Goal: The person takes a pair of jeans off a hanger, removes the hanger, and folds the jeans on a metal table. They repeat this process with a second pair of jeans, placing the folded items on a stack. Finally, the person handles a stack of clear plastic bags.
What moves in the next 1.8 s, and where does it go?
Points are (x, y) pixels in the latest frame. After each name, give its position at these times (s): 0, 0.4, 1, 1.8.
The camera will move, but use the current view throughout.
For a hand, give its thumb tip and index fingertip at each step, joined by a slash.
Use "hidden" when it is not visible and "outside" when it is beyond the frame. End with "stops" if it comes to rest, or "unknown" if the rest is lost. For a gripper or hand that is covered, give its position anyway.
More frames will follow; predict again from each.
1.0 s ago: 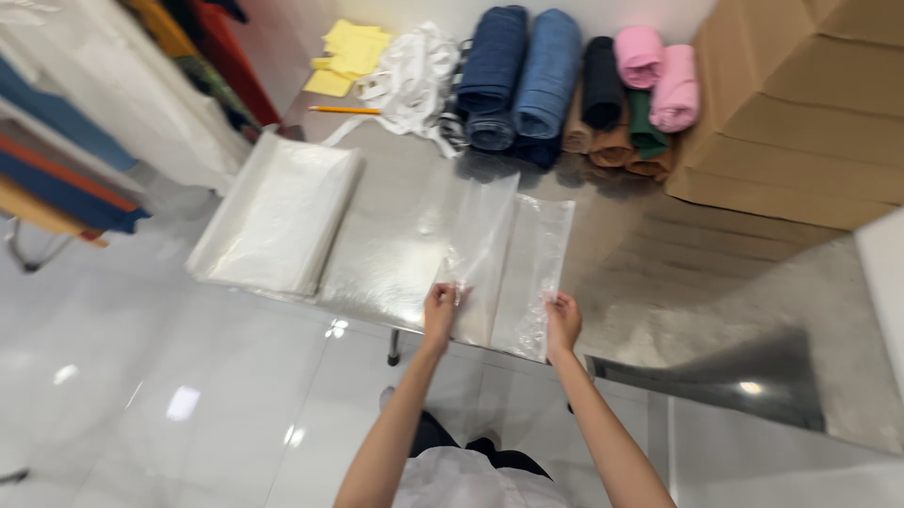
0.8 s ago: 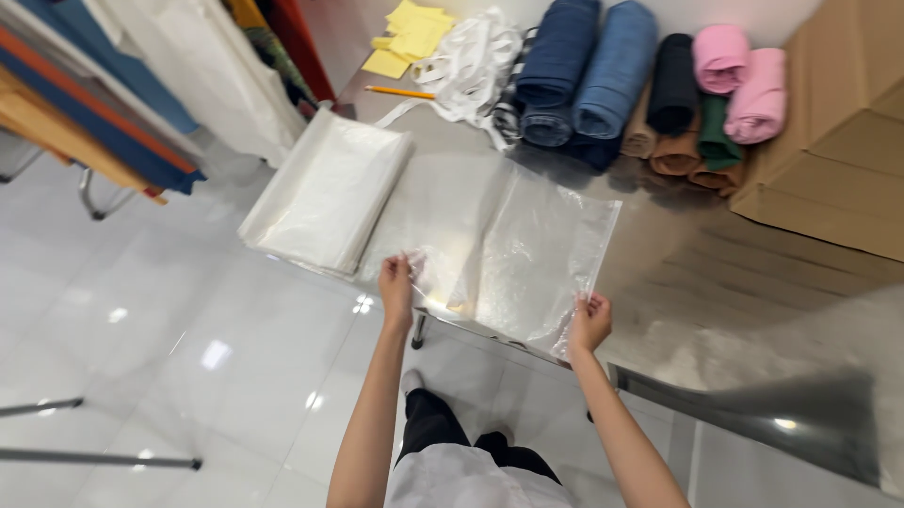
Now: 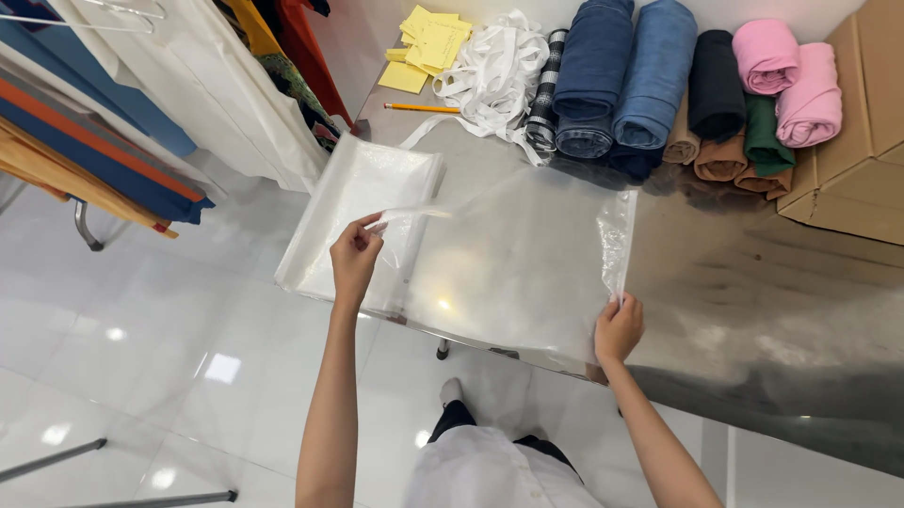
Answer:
left hand: (375, 240)/(373, 246) (397, 246)/(392, 252) (411, 189)/(406, 193) (530, 281)/(529, 255)

